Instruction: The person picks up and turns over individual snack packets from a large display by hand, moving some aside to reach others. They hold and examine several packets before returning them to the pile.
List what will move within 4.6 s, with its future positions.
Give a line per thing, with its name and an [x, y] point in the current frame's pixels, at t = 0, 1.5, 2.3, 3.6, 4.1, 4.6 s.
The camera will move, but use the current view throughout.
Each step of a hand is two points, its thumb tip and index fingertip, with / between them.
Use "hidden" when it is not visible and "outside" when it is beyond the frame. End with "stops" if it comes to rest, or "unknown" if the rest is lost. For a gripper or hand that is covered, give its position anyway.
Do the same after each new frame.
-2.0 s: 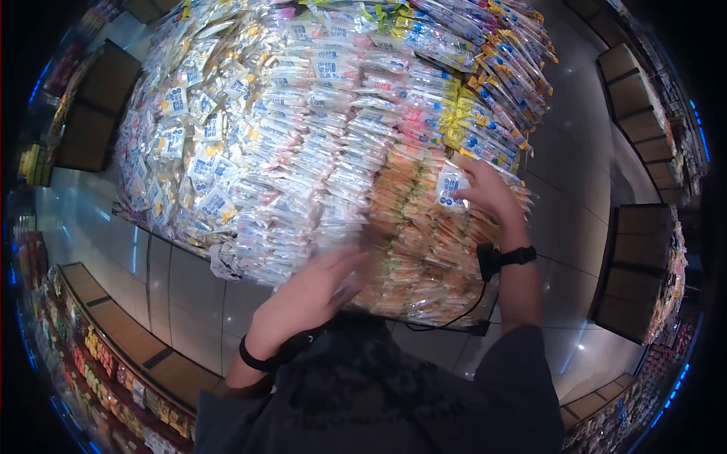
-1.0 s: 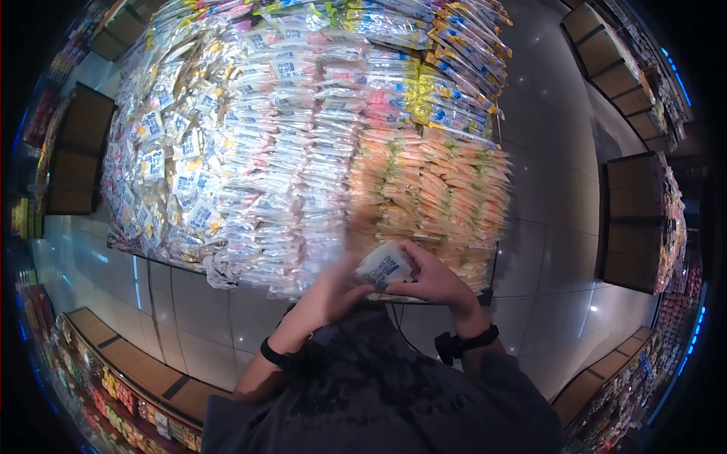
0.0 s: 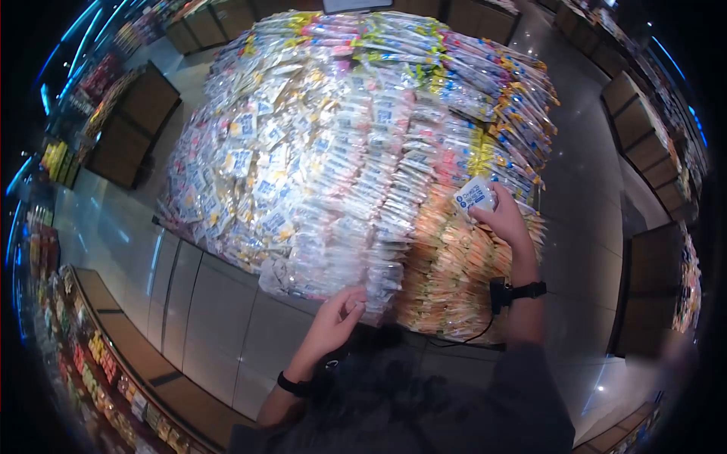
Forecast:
white and blue snack packet: [474, 199] [409, 321] [412, 311] [394, 321] [421, 314] [407, 318]
left hand: [360, 307]/[363, 291] [390, 357]/[396, 328] [388, 347]/[392, 321] [387, 357]/[388, 343] [386, 337]/[392, 329] [390, 335]/[393, 330]
right hand: [472, 210]/[482, 191] [412, 329]/[417, 317] [413, 321]/[423, 303] [402, 333]/[407, 303] [431, 320]/[430, 310] [420, 320]/[416, 312]

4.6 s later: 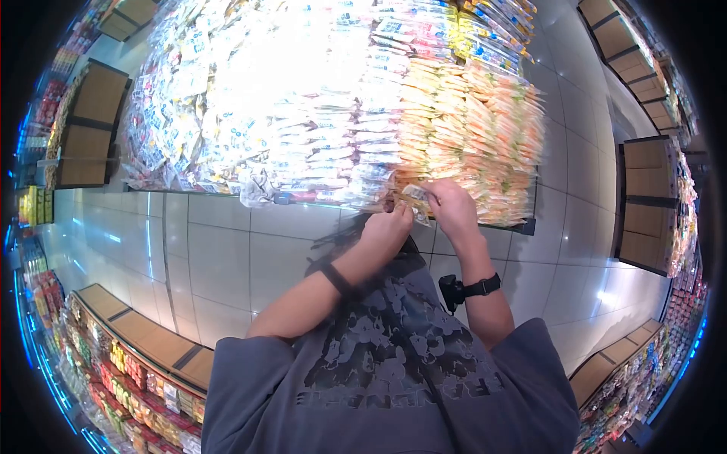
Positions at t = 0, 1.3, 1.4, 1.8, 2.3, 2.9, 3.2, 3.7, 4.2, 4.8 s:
white and blue snack packet: [416, 195] [408, 209] [408, 209] [408, 209] [408, 209] [408, 209] [408, 209] [408, 209] [408, 209] hidden
white and blue snack packet: hidden [219, 135] [214, 131] [278, 196] [353, 218] [427, 184] [413, 190] [405, 190] [412, 188] hidden
white and blue snack packet: hidden hidden hidden hidden hidden hidden hidden hidden [211, 152] [338, 205]
left hand: [400, 222]/[402, 215] [242, 138]/[226, 122] [239, 140]/[224, 127] [260, 206]/[260, 189] [255, 193]/[255, 183] [237, 165]/[236, 160] [235, 163]/[234, 163] [231, 159]/[230, 158] [209, 155]/[210, 153] [301, 192]/[293, 179]
right hand: [431, 196]/[425, 187] [433, 183]/[432, 168] [436, 184]/[435, 169] [324, 221]/[327, 185] [354, 232]/[360, 220] [436, 186]/[434, 175] [427, 196]/[420, 185] [423, 191]/[420, 189] [421, 194]/[424, 182] [345, 219]/[355, 177]

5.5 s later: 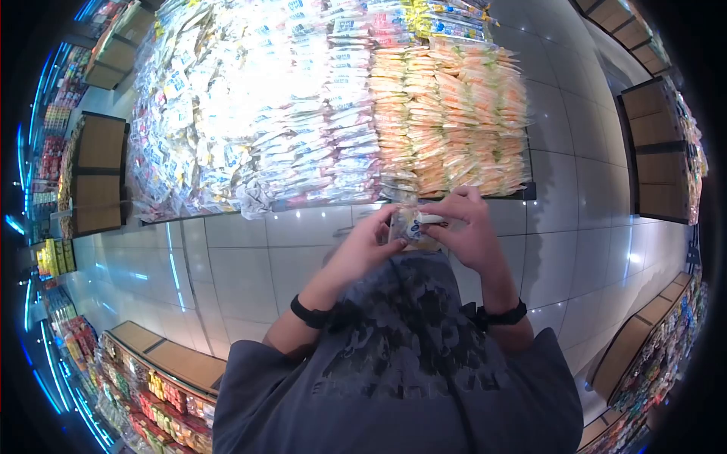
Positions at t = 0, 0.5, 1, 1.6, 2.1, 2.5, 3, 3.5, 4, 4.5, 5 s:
white and blue snack packet: [423, 220] [464, 162] [400, 164] [388, 160] [386, 168] [393, 170] hidden hidden hidden hidden hidden
white and blue snack packet: [406, 229] [441, 226] [427, 227] [418, 224] [408, 225] [403, 216] [429, 140] [411, 145] [393, 160] hidden hidden
left hand: [404, 239]/[408, 207] [434, 237]/[434, 211] [423, 236]/[422, 208] [418, 233]/[416, 205] [409, 233]/[403, 208] [402, 220]/[387, 193] [407, 172]/[394, 151] [416, 186]/[397, 172] [415, 188]/[399, 176] [233, 190]/[224, 185] [226, 189]/[208, 186]
right hand: [427, 233]/[423, 202] [453, 178]/[449, 155] [406, 165]/[398, 160] [399, 159]/[389, 155] [398, 166]/[389, 160] [410, 176]/[402, 161] [437, 158]/[433, 141] [420, 146]/[414, 136] [407, 161]/[399, 152] [440, 165]/[437, 149] [445, 196]/[446, 181]

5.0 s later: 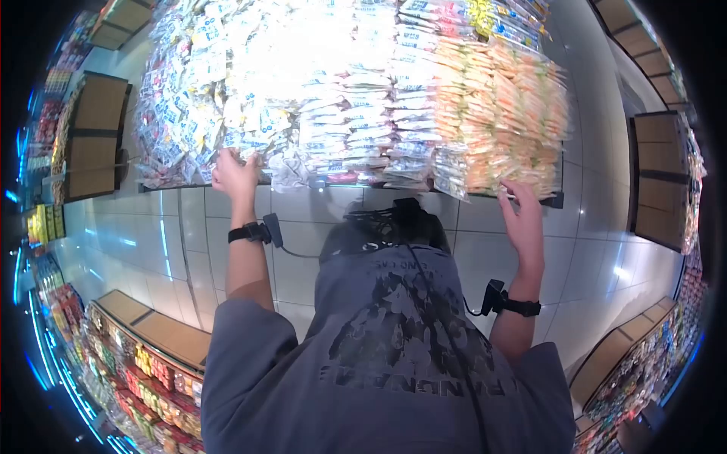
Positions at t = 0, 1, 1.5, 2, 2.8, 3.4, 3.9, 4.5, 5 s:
white and blue snack packet: [242, 151] [449, 238] [497, 188] [491, 125] [461, 142] [445, 138] hidden hidden hidden
left hand: [254, 157]/[233, 151] [438, 243]/[447, 206] [490, 193]/[494, 177] [480, 169]/[468, 139] [467, 176]/[457, 155] [474, 181]/[466, 157] [266, 180]/[255, 158] [264, 177]/[261, 173] [233, 178]/[231, 174]
right hand: [504, 197]/[506, 183] [471, 237]/[462, 222] [505, 180]/[495, 175] [496, 118]/[487, 115] [470, 143]/[464, 134] [452, 136]/[450, 131] [486, 137]/[487, 134] [281, 185]/[274, 179] [292, 173]/[293, 169]

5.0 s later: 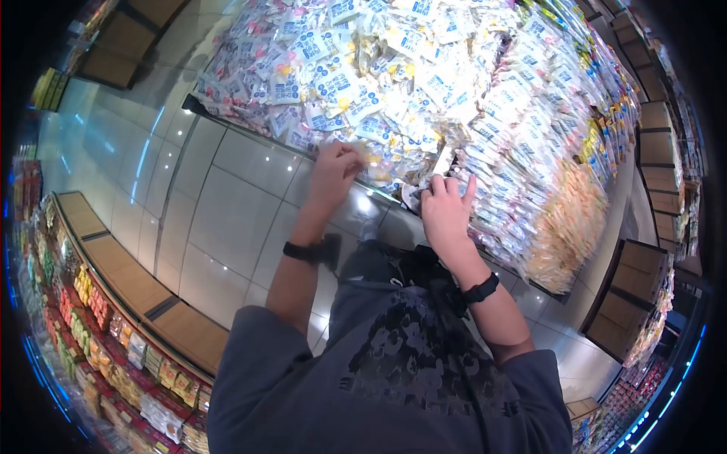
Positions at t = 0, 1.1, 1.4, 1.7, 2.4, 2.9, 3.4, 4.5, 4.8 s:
white and blue snack packet: [413, 137] [415, 142] [443, 149] [481, 177] [539, 243] [539, 292] [571, 233] [537, 218] [559, 239]
white and blue snack packet: [376, 162] [380, 162] [387, 160] [418, 143] [530, 234] [537, 286] [539, 287] [536, 280] [549, 271]
left hand: [358, 170]/[359, 164] [358, 167]/[360, 161] [366, 160]/[366, 154] [396, 152]/[394, 148] [533, 242]/[533, 213] [538, 298]/[543, 280] [540, 295]/[538, 277] [539, 293]/[537, 272] [551, 283]/[547, 266]
right hand: [431, 204]/[431, 200] [442, 148]/[439, 142] [473, 164]/[468, 150] [500, 201]/[502, 185] [542, 256]/[548, 242] [544, 300]/[540, 291] [576, 242]/[574, 234] [544, 222]/[542, 215] [564, 249]/[564, 233]

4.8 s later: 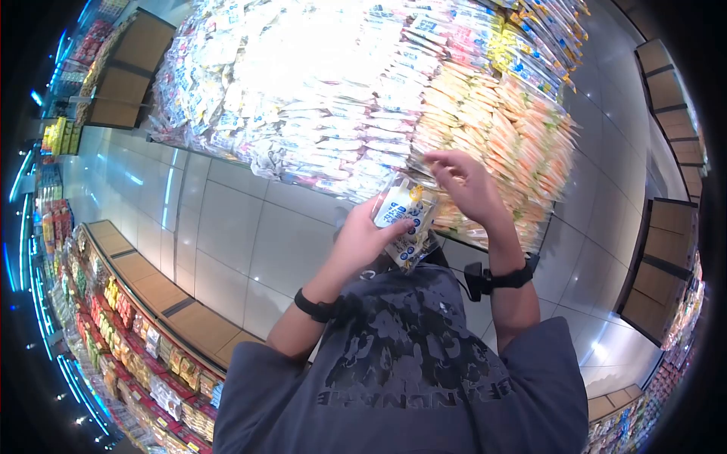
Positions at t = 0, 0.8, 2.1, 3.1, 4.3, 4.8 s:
white and blue snack packet: [404, 208] [429, 161] [425, 160] hidden hidden hidden
white and blue snack packet: [411, 246] [418, 234] [422, 221] [435, 141] hidden hidden
left hand: [410, 224]/[405, 201] [426, 224]/[421, 176] [430, 215]/[431, 177] [424, 173]/[432, 161] [265, 115]/[242, 122] [236, 93]/[245, 99]
right hand: [435, 174]/[432, 153] [437, 164]/[446, 162] [439, 164]/[441, 152] [448, 147]/[454, 142] [446, 154]/[453, 143] [366, 164]/[373, 151]

